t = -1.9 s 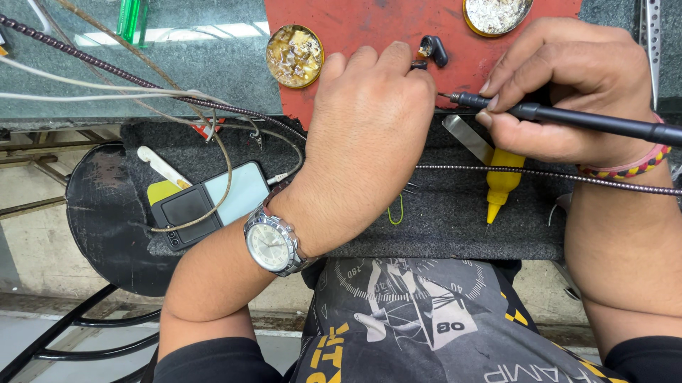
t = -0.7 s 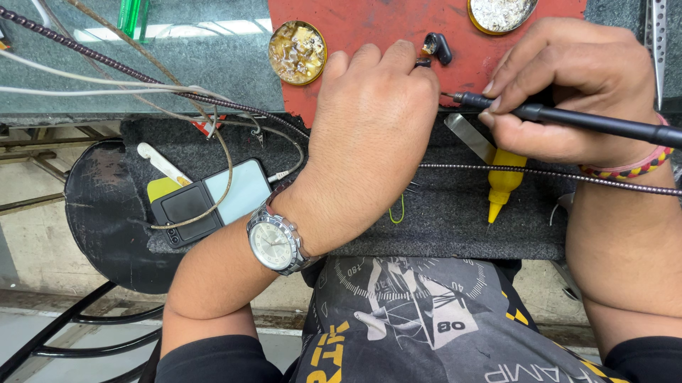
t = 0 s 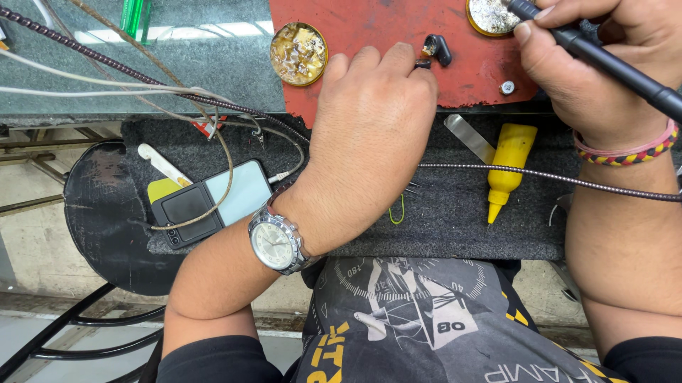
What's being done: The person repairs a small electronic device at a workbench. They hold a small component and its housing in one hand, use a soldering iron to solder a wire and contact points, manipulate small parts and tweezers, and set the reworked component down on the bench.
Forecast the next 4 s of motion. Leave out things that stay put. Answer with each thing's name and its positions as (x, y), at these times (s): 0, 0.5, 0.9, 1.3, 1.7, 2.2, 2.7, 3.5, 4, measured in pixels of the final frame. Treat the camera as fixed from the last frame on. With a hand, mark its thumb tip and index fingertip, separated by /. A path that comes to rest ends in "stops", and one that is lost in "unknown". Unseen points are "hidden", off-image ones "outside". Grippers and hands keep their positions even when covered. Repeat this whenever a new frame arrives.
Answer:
black soldering iron: (597, 56) (595, 55) (609, 60) (573, 115) (572, 118) (574, 116) (599, 51) (490, 146) (482, 163)
small silver button battery with wire: hidden hidden hidden hidden hidden hidden (406, 166) (421, 173) (414, 182)
left hand: (410, 100)/(407, 102) (410, 101)/(407, 103) (411, 100)/(407, 102) (414, 101)/(408, 103) (414, 100)/(409, 102) (411, 100)/(409, 100) (397, 164)/(398, 158) (400, 189)/(402, 176) (399, 187)/(400, 182)
right hand: (537, 44)/(549, 34) (541, 52)/(551, 41) (530, 61)/(553, 51) (493, 113)/(510, 101) (493, 119)/(504, 104) (496, 115)/(510, 100) (558, 87)/(579, 61) (424, 183)/(462, 157) (420, 187)/(460, 173)

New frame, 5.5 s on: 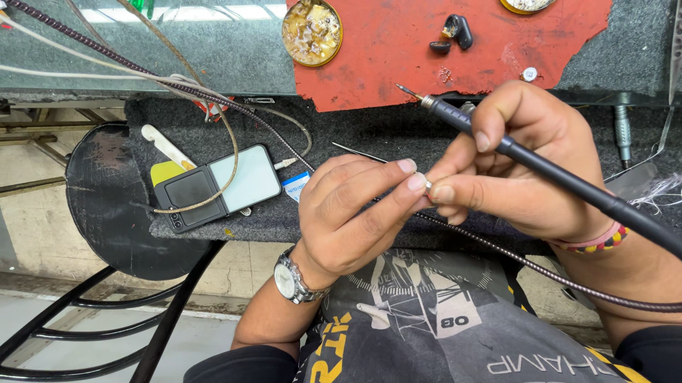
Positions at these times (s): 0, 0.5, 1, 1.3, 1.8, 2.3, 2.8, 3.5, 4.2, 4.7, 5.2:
black soldering iron: (522, 155) (520, 156) (531, 156) (533, 152) (520, 162) (514, 150) (509, 142) (513, 137) outside (671, 216) (666, 200)
small silver button battery with wire: (425, 184) (418, 177) (421, 169) (423, 170) (415, 170) (417, 164) (423, 158) (423, 147) (391, 87) (396, 84) (396, 84)
left hand: (420, 195)/(420, 182) (416, 187)/(409, 170) (420, 179)/(418, 161) (419, 180)/(417, 162) (417, 181)/(411, 163) (420, 170)/(412, 148) (420, 167)/(419, 142) (419, 159)/(411, 134) (390, 99)/(379, 77) (377, 105)/(366, 71) (395, 229)/(398, 214)
right hand: (451, 183)/(487, 144) (454, 176)/(484, 149) (461, 174)/(492, 144) (465, 170)/(494, 143) (466, 177)/(492, 154) (457, 168)/(495, 146) (459, 157)/(493, 139) (458, 153)/(497, 131) (611, 135)/(657, 135) (634, 174)/outside (612, 179)/(648, 187)

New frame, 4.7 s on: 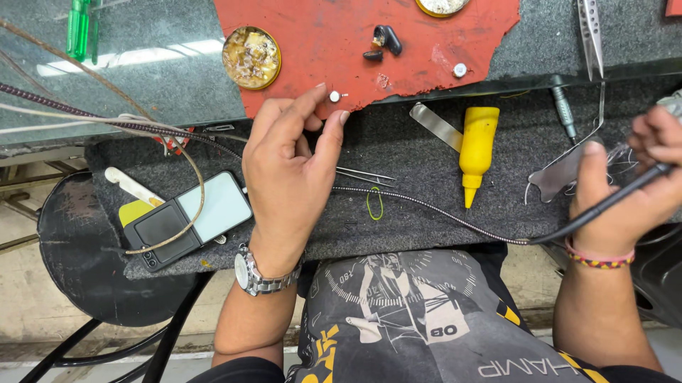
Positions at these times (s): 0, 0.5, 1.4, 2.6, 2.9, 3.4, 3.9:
black soldering iron: (634, 185) (626, 171) (543, 253) (624, 233) (614, 227) (638, 212) (559, 171)
left hand: (338, 118)/(322, 87) (376, 236)/(376, 220) (383, 276)/(375, 264) (359, 250)/(353, 243) (356, 234)/(350, 227) (341, 211)/(330, 203) (379, 194)/(368, 182)
right hand: (594, 151)/(645, 149) (574, 158)/(608, 161) (507, 237)/(528, 245) (597, 215)/(612, 217) (596, 213)/(617, 210) (612, 198)/(633, 178) (525, 177)/(543, 156)

